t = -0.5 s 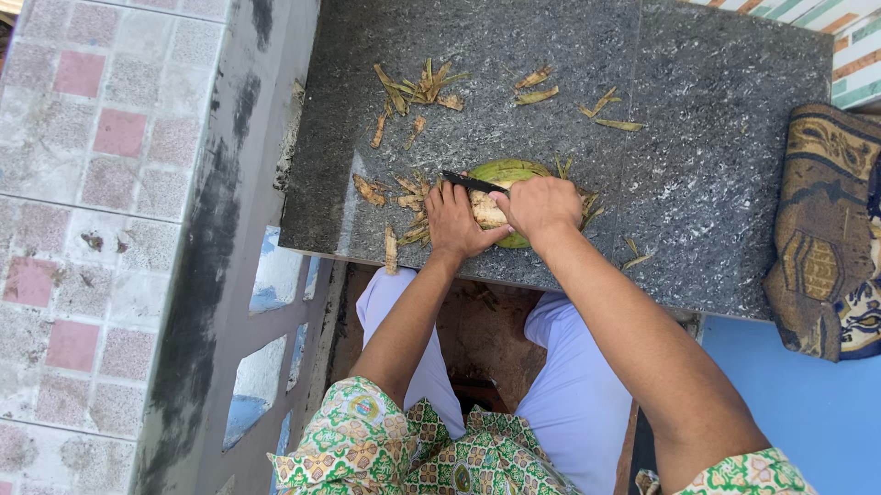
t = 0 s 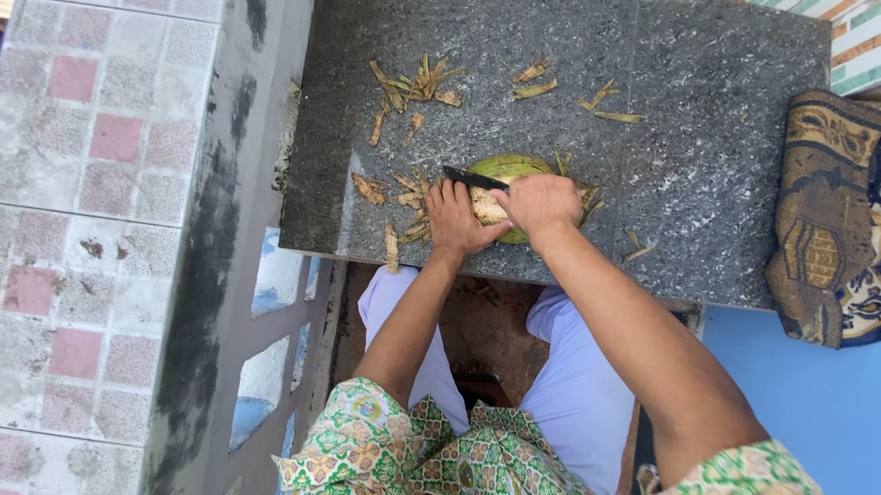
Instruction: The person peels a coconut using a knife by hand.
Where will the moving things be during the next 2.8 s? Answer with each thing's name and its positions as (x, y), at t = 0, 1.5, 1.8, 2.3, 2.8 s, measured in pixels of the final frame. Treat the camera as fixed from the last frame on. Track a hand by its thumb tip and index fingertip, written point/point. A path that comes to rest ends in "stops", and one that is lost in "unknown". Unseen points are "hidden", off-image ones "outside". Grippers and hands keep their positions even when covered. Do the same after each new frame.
black-bladed knife: (483, 182) (491, 176) (498, 175) (508, 179) (514, 174)
right hand: (492, 195)/(529, 206) (495, 189)/(531, 205) (503, 190)/(536, 206) (517, 195)/(548, 209) (521, 189)/(551, 207)

